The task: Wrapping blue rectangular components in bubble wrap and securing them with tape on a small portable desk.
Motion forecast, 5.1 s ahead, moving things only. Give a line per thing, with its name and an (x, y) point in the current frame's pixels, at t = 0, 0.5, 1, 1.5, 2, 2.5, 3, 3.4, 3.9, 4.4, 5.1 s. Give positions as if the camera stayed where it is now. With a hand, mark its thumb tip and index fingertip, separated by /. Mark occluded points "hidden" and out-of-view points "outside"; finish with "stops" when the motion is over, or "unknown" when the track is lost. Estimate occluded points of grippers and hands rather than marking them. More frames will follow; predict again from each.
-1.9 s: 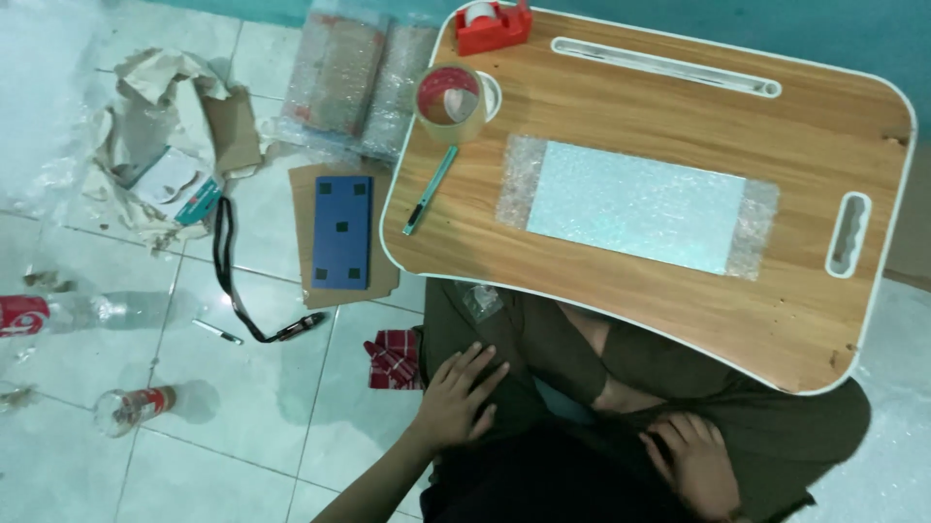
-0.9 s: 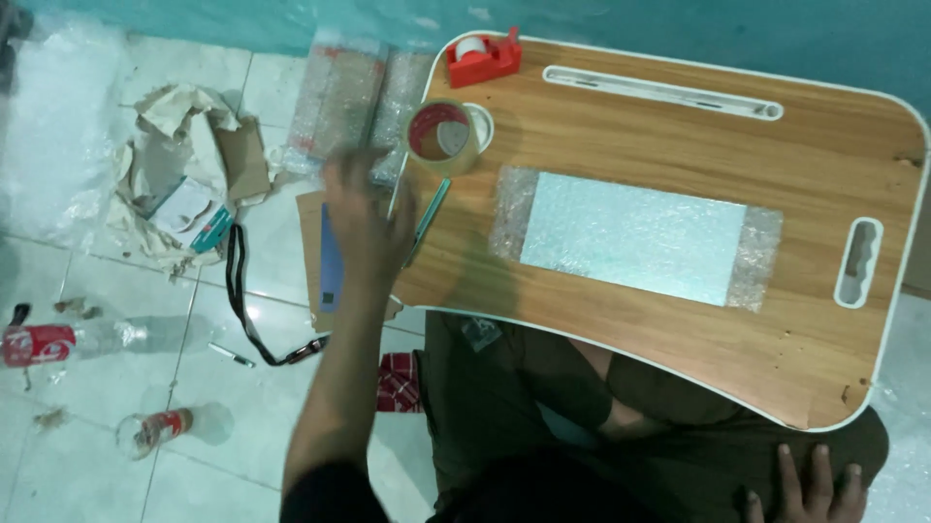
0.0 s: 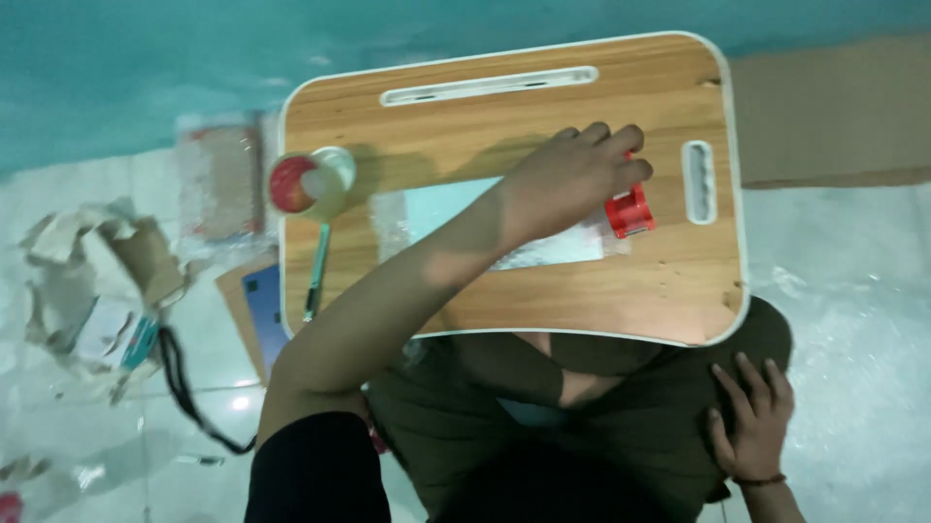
red tape dispenser: (626, 203) (680, 253) (673, 264) (674, 264) (676, 263) (677, 265) stops
small strip of clear tape: hidden hidden hidden hidden hidden hidden hidden hidden (757, 239) (742, 230) (740, 263)
left hand: (613, 187)/(634, 173) (659, 240)/(687, 237) (639, 249)/(682, 246) (642, 246)/(684, 246) (646, 244)/(687, 244) (642, 246)/(685, 247) (641, 245)/(686, 245) (638, 247)/(685, 245) stops
right hand: (708, 409)/(718, 369) (744, 282)/(730, 271) (709, 268)/(698, 286) (704, 270)/(693, 289) (709, 289)/(696, 304) (697, 302)/(697, 317) (688, 304)/(695, 315) (682, 307)/(698, 319) (716, 261)/(751, 244) (687, 271)/(736, 232) (694, 305)/(739, 261)

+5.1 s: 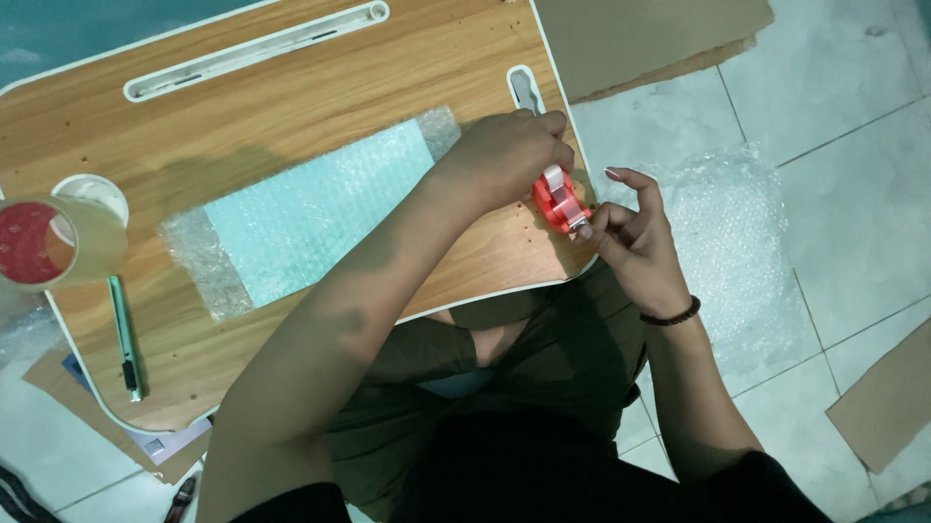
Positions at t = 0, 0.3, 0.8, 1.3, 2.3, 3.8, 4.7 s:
red tape dispenser: (560, 198) (561, 198) (560, 198) (561, 198) (560, 184) (80, 103) outside
small strip of clear tape: (614, 174) (613, 172) (611, 171) (613, 170) (618, 157) (632, 191) (425, 58)
left hand: (516, 191)/(557, 175) (516, 191)/(559, 176) (515, 192)/(559, 176) (515, 190)/(558, 174) (521, 178)/(554, 161) (48, 135)/(28, 83) (334, 207)/(301, 153)
right hand: (585, 231)/(612, 172) (584, 234)/(609, 170) (583, 234)/(608, 170) (578, 231)/(613, 169) (585, 221)/(617, 154) (591, 227)/(628, 189) (392, 156)/(412, 69)

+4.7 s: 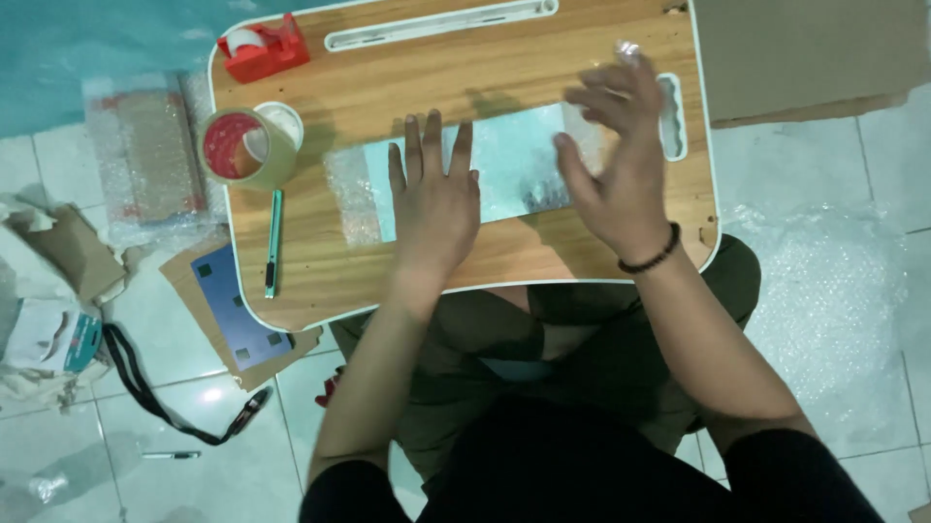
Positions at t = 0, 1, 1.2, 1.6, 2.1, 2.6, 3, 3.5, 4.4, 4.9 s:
small strip of clear tape: (628, 52) (586, 77) (609, 70) (640, 195) (570, 278) (569, 264) (580, 249) (604, 228) (636, 167) (573, 198)
left hand: (474, 178)/(463, 124) (465, 191)/(390, 158) (458, 190)/(388, 154) (539, 283)/(528, 241) (539, 323)/(525, 295) (531, 321)/(533, 312) (541, 313)/(542, 308) (543, 243)/(547, 243) (539, 187)/(538, 190) (532, 192)/(541, 192)
right hand: (559, 135)/(623, 58) (569, 140)/(586, 81) (597, 134)/(605, 73) (589, 256)/(644, 192) (554, 324)/(565, 271) (546, 330)/(568, 259) (545, 325)/(581, 250) (566, 285)/(603, 230) (586, 208)/(635, 160) (546, 218)/(567, 180)

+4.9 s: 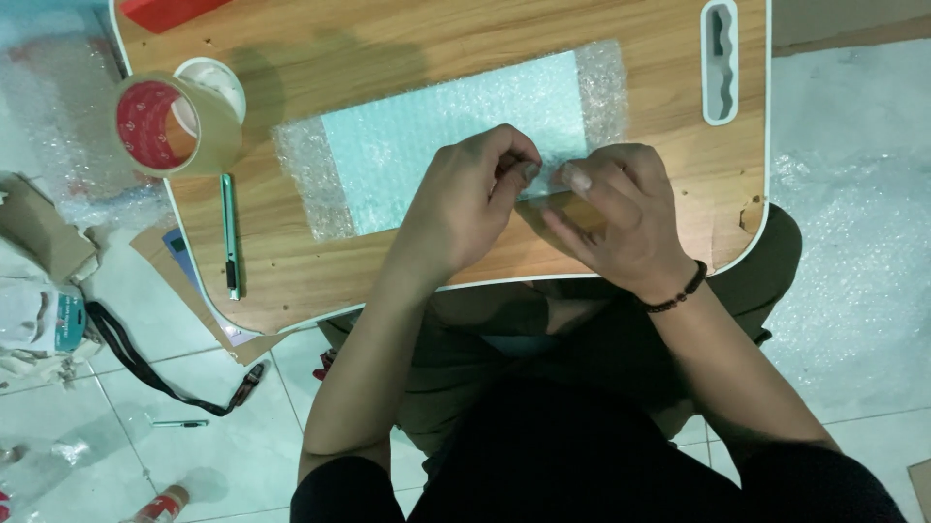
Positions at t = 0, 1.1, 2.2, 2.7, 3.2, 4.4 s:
small strip of clear tape: (576, 179) (541, 139) (539, 149) (529, 153) (516, 174) (570, 134)
left hand: (524, 169)/(536, 167) (524, 169)/(517, 159) (521, 159)/(506, 128) (516, 157)/(504, 128) (522, 157)/(506, 124) (523, 156)/(507, 114)
right hand: (543, 197)/(568, 162) (552, 167)/(529, 129) (541, 179)/(532, 142) (543, 186)/(527, 147) (547, 203)/(512, 169) (571, 188)/(562, 136)

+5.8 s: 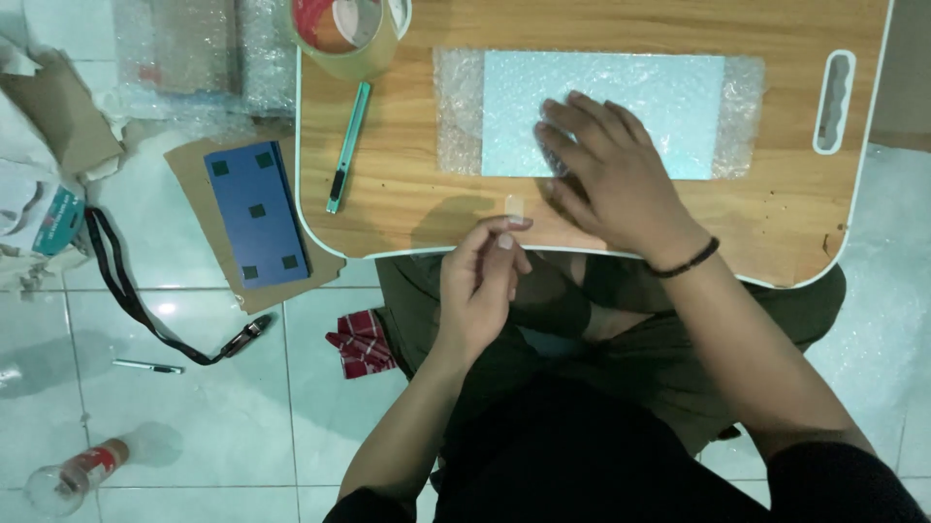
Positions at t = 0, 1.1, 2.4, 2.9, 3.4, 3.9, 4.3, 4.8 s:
small strip of clear tape: (515, 208) (536, 155) (543, 158) hidden hidden hidden hidden hidden
left hand: (506, 240)/(528, 226) (532, 171)/(556, 174) (475, 152)/(545, 166) (491, 151)/(543, 160) (503, 183)/(517, 170) (527, 185)/(521, 129) (525, 186)/(520, 128) (507, 183)/(518, 135)
right hand: (544, 182)/(541, 125) (568, 190)/(551, 142) (554, 170)/(544, 153) (544, 163)/(544, 153) (539, 153)/(543, 150) (529, 160)/(541, 155) (529, 196)/(533, 178) (541, 208)/(551, 187)

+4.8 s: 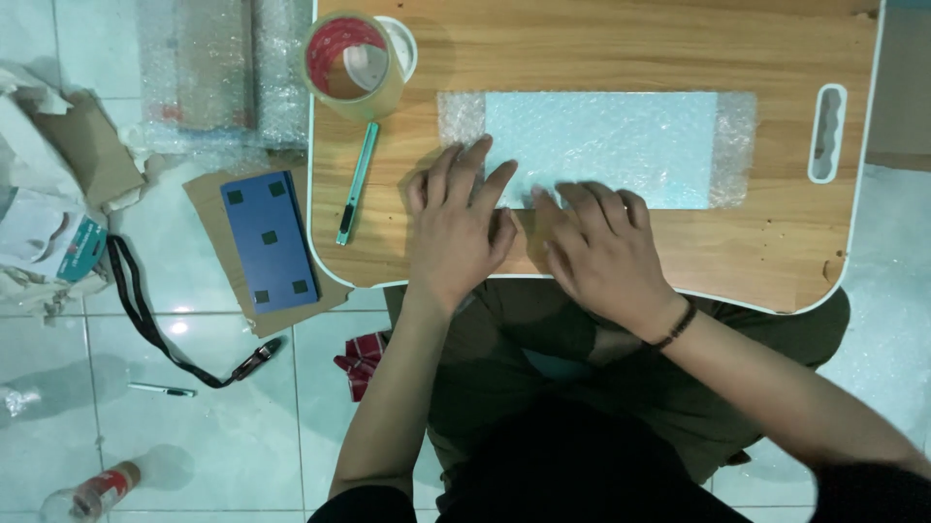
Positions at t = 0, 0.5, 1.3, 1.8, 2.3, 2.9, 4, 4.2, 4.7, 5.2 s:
light blue panel in bubble wrap: (598, 150) (598, 150) (598, 150) (598, 150) (598, 150) (598, 150) (598, 150) (598, 150) (598, 150) (634, 131)
crumpled scrap of clear tape: hidden hidden (439, 289) (439, 289) (439, 289) (432, 293) (436, 345) (495, 336) (603, 311) (699, 314)
left hand: (504, 209)/(515, 163) (516, 208)/(535, 154) (631, 215)/(643, 154) (574, 398)/(573, 389) (419, 357)/(421, 340) (423, 358)/(423, 343) (435, 362)/(432, 350) (435, 362)/(436, 348) (623, 249)/(619, 209) (653, 199)/(759, 97)
right hand: (538, 236)/(548, 215) (629, 211)/(649, 147) (655, 230)/(660, 166) (592, 372)/(591, 369) (431, 308)/(447, 271) (426, 320)/(431, 310) (462, 393)/(463, 374) (539, 371)/(537, 355) (672, 351)/(687, 341) (745, 354)/(775, 343)

